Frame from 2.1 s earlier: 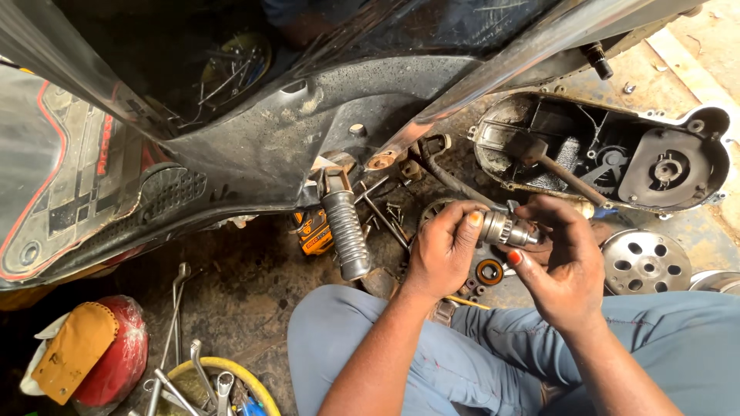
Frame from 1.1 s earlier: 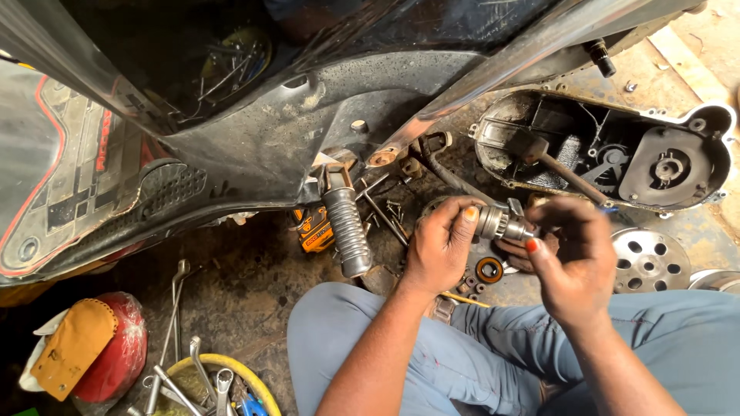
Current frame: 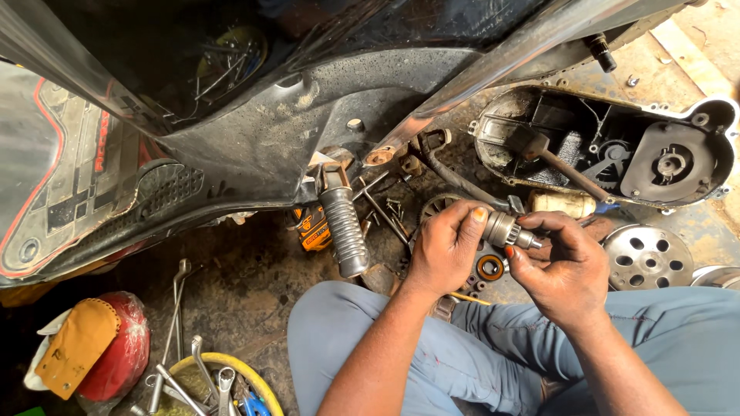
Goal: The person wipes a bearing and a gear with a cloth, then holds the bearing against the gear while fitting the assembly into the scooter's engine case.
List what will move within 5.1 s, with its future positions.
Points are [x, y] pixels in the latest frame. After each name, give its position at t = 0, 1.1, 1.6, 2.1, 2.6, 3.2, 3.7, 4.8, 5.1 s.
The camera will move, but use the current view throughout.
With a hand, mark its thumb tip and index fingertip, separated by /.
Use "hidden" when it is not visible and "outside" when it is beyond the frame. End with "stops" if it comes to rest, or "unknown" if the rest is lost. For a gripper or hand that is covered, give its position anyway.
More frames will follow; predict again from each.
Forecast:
metal starter pinion gear assembly: [499, 229] [496, 235] [495, 231] [494, 229] [489, 229] [486, 223] [485, 222] [488, 221] [476, 204]
left hand: [483, 212]/[489, 211] [481, 203]/[469, 242] [479, 203]/[473, 238] [477, 204]/[475, 237] [471, 210]/[478, 231] [468, 208]/[475, 219] [467, 208]/[474, 223] [470, 204]/[479, 213] [453, 191]/[468, 202]
right hand: [513, 252]/[526, 225] [512, 260]/[523, 231] [508, 253]/[520, 224] [514, 250]/[530, 219] [506, 253]/[518, 220] [501, 237]/[502, 215] [504, 238]/[510, 216] [513, 235]/[516, 210] [576, 154]/[612, 112]

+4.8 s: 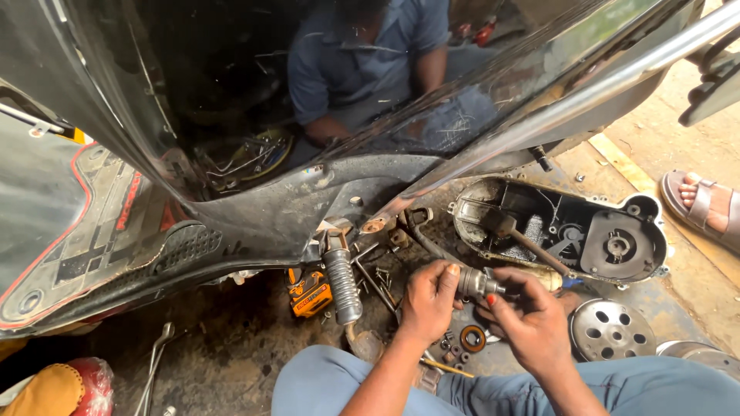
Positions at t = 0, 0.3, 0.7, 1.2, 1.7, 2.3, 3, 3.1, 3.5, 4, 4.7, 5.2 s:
metal starter pinion gear assembly: [472, 283] [461, 267] [461, 269] [460, 268] [459, 273] [452, 270] [445, 260] [445, 262] [448, 264] [451, 272] [442, 261] [450, 262]
dirty brown cloth: [564, 304] [564, 304] [564, 304] [564, 304] [564, 304] [519, 314] [549, 313] [556, 297] [516, 176] [523, 175] [525, 175] [539, 177]
left hand: [456, 267]/[463, 276] [441, 255]/[454, 266] [440, 254]/[449, 266] [440, 253]/[451, 262] [437, 255]/[451, 262] [430, 254]/[447, 271] [421, 248]/[439, 264] [421, 249]/[439, 263] [423, 253]/[440, 268] [426, 257]/[442, 266] [420, 250]/[437, 263] [430, 252]/[443, 267]
right hand: [494, 297]/[496, 275] [541, 228]/[566, 197] [512, 184]/[541, 143] [512, 189]/[544, 138] [543, 223]/[564, 185] [536, 315]/[535, 297] [574, 269]/[569, 278] [611, 253]/[575, 256] [511, 162]/[523, 135] [506, 135]/[512, 132] [518, 149]/[539, 148] [526, 142]/[535, 121]

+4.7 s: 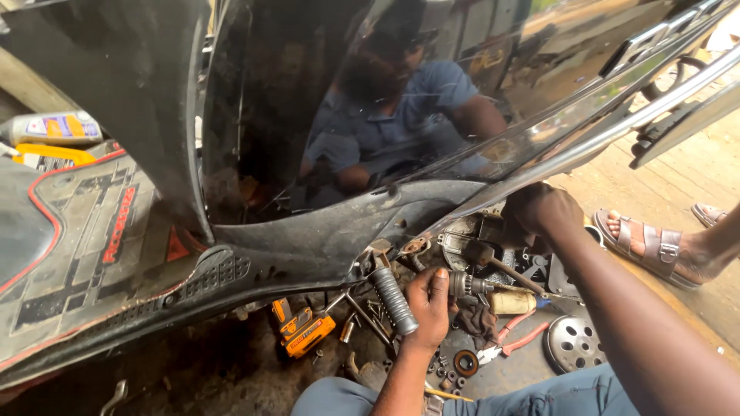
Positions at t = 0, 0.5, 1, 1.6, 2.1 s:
metal starter pinion gear assembly: [462, 284] [468, 286] [469, 280] [474, 294] [467, 299]
left hand: [443, 273]/[455, 287] [450, 275]/[460, 291] [450, 269]/[462, 283] [455, 282]/[462, 297] [453, 280]/[456, 294]
right hand: [513, 194]/[526, 196] [506, 193]/[512, 177] [507, 183]/[514, 168] [504, 191]/[507, 186] [501, 197]/[504, 187]

